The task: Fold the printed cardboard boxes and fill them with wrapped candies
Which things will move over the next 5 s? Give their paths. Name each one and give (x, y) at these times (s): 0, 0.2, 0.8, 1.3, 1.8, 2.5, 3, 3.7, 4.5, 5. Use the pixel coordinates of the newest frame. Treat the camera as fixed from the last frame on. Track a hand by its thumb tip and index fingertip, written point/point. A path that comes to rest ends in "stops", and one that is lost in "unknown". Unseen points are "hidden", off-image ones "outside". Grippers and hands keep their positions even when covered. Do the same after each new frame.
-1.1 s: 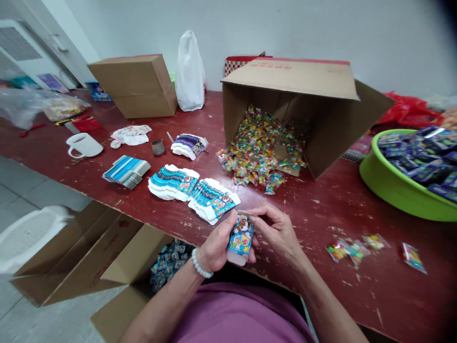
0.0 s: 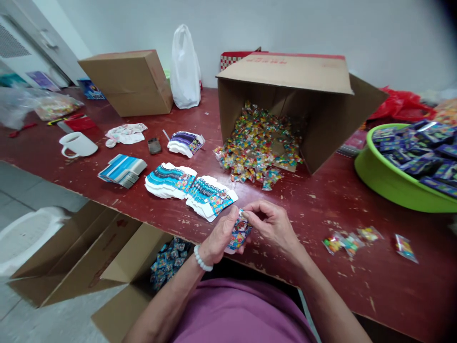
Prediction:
blue printed candy box: (239, 232) (238, 233) (241, 230) (220, 248) (214, 252) (230, 245) (232, 240) (225, 237) stops
clear packet of colorful candies: hidden hidden (268, 184) (267, 207) (257, 208) (243, 229) (236, 227) hidden hidden hidden
left hand: (236, 207)/(253, 231) (235, 207)/(252, 229) (249, 224)/(246, 214) (220, 246)/(218, 234) (219, 258)/(221, 239) (241, 257)/(240, 235) (243, 247)/(243, 230) (223, 213)/(235, 214) (224, 215)/(229, 212) (222, 213)/(233, 208)
right hand: (244, 214)/(243, 216) (243, 214)/(241, 218) (261, 189)/(261, 178) (281, 204)/(278, 199) (258, 213)/(261, 213) (246, 233)/(241, 218) (246, 224)/(237, 221) (240, 226)/(235, 224) (235, 227)/(232, 225) (234, 222)/(233, 222)

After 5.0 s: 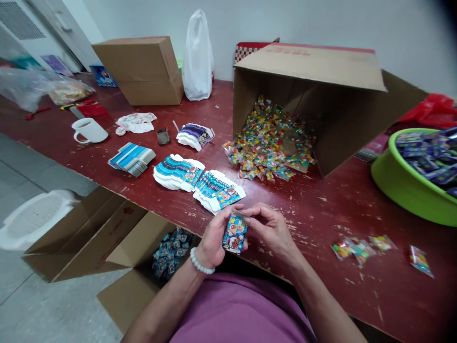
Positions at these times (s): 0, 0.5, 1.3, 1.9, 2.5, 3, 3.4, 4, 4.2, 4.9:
blue printed candy box: (228, 196) (228, 196) (228, 196) (228, 196) (228, 198) (228, 225) (229, 239) (226, 224) (234, 218) (235, 233)
left hand: (232, 208)/(243, 204) (234, 208)/(248, 204) (240, 216)/(250, 211) (227, 211)/(236, 206) (169, 229)/(168, 218) (215, 210)/(215, 196) (230, 247)/(248, 245) (242, 230)/(243, 226) (238, 224)/(229, 203) (236, 217)/(237, 218)
right hand: (245, 218)/(243, 218) (239, 221)/(239, 221) (240, 223)/(244, 226) (228, 242)/(226, 213) (233, 199)/(242, 185) (243, 204)/(243, 207) (238, 210)/(233, 206) (236, 217)/(234, 220) (240, 211)/(239, 210) (243, 213)/(244, 203)

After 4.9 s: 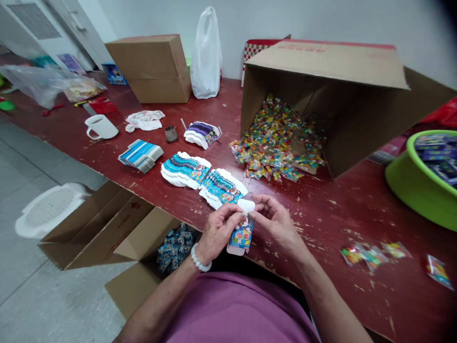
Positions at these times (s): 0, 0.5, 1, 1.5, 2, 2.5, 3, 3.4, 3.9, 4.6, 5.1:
blue printed candy box: (241, 232) (236, 237) (244, 232) (239, 237) (243, 236) (241, 232) (238, 227) (249, 228) (253, 237) (241, 232) (244, 233)
clear packet of colorful candies: hidden hidden hidden hidden hidden hidden (283, 188) (268, 218) (264, 220) hidden hidden
left hand: (243, 216)/(243, 216) (232, 207)/(252, 217) (240, 210)/(257, 232) (239, 211)/(253, 211) (248, 210)/(256, 206) (252, 227)/(247, 215) (237, 214)/(229, 206) (248, 231)/(247, 212) (260, 251)/(264, 227) (238, 210)/(251, 216) (244, 211)/(256, 217)
right hand: (251, 212)/(252, 202) (248, 221)/(245, 225) (248, 216)/(252, 220) (249, 222)/(247, 229) (250, 220)/(242, 218) (272, 185)/(271, 171) (293, 184)/(288, 184) (273, 208)/(271, 208) (272, 213)/(265, 215) (256, 225)/(250, 222) (254, 222)/(255, 225)

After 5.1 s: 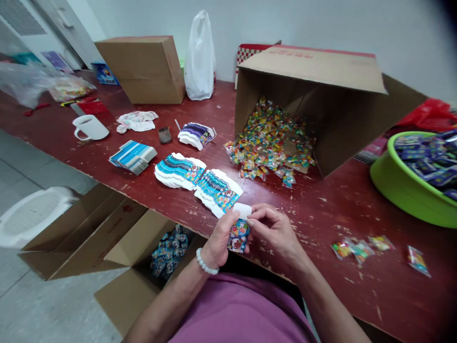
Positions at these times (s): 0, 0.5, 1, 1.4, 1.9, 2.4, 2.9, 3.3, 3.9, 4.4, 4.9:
blue printed candy box: (239, 232) (237, 234) (239, 235) (230, 228) (177, 243) hidden hidden hidden hidden hidden hidden
blue printed candy box: (227, 198) (227, 198) (227, 198) (227, 198) (227, 198) (225, 200) (232, 235) (230, 227) (236, 219) (233, 232) (232, 235)
left hand: (240, 211)/(251, 216) (237, 208)/(250, 208) (237, 207)/(253, 212) (232, 206)/(239, 203) (174, 223)/(179, 219) (201, 211)/(201, 201) (237, 244)/(252, 247) (245, 237)/(247, 237) (239, 219)/(227, 197) (236, 215)/(237, 212) (230, 208)/(245, 216)
right hand: (249, 221)/(250, 224) (247, 227)/(246, 228) (245, 218)/(246, 223) (230, 245)/(231, 209) (220, 212)/(229, 185) (232, 196)/(240, 190) (246, 209)/(243, 208) (246, 218)/(239, 202) (244, 208)/(246, 195) (242, 211)/(244, 216) (243, 213)/(242, 215)

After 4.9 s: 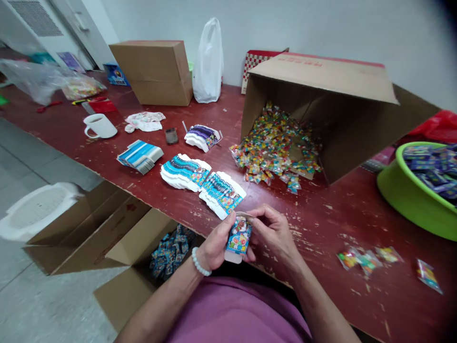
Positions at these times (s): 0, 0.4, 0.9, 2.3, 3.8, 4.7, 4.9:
blue printed candy box: (239, 238) (241, 236) (241, 237) (236, 221) (239, 235) (243, 240) (237, 243)
left hand: (236, 211)/(250, 220) (240, 211)/(254, 214) (239, 212)/(254, 212) (235, 219)/(230, 205) (241, 217)/(244, 212) (236, 211)/(254, 213) (241, 218)/(252, 215)
right hand: (249, 216)/(248, 218) (245, 220)/(249, 222) (248, 224)/(246, 230) (278, 201)/(276, 203) (249, 224)/(249, 223) (246, 223)/(248, 230) (243, 232)/(240, 232)

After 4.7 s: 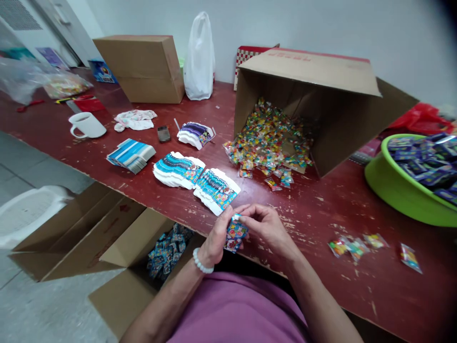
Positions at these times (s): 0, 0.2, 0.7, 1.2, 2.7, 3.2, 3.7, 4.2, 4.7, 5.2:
blue printed candy box: (236, 233) (230, 236) (223, 234) hidden hidden hidden hidden hidden hidden hidden
blue printed candy box: (224, 195) (224, 195) (224, 195) (224, 197) (228, 223) (237, 221) (235, 235) (233, 234) (232, 233) (234, 227)
left hand: (230, 207)/(248, 208) (235, 213)/(247, 210) (225, 211)/(232, 206) (165, 225)/(164, 219) (246, 227)/(246, 224) (239, 218)/(234, 200) (236, 215)/(227, 204) (231, 208)/(243, 211) (232, 210)/(242, 203) (241, 218)/(242, 205)
right hand: (239, 218)/(242, 225) (237, 227)/(234, 227) (223, 246)/(218, 213) (225, 199)/(236, 183) (239, 213)/(235, 215) (244, 209)/(243, 202) (242, 211)/(242, 209) (242, 215)/(245, 218) (240, 215)/(241, 219) (259, 192)/(257, 192)

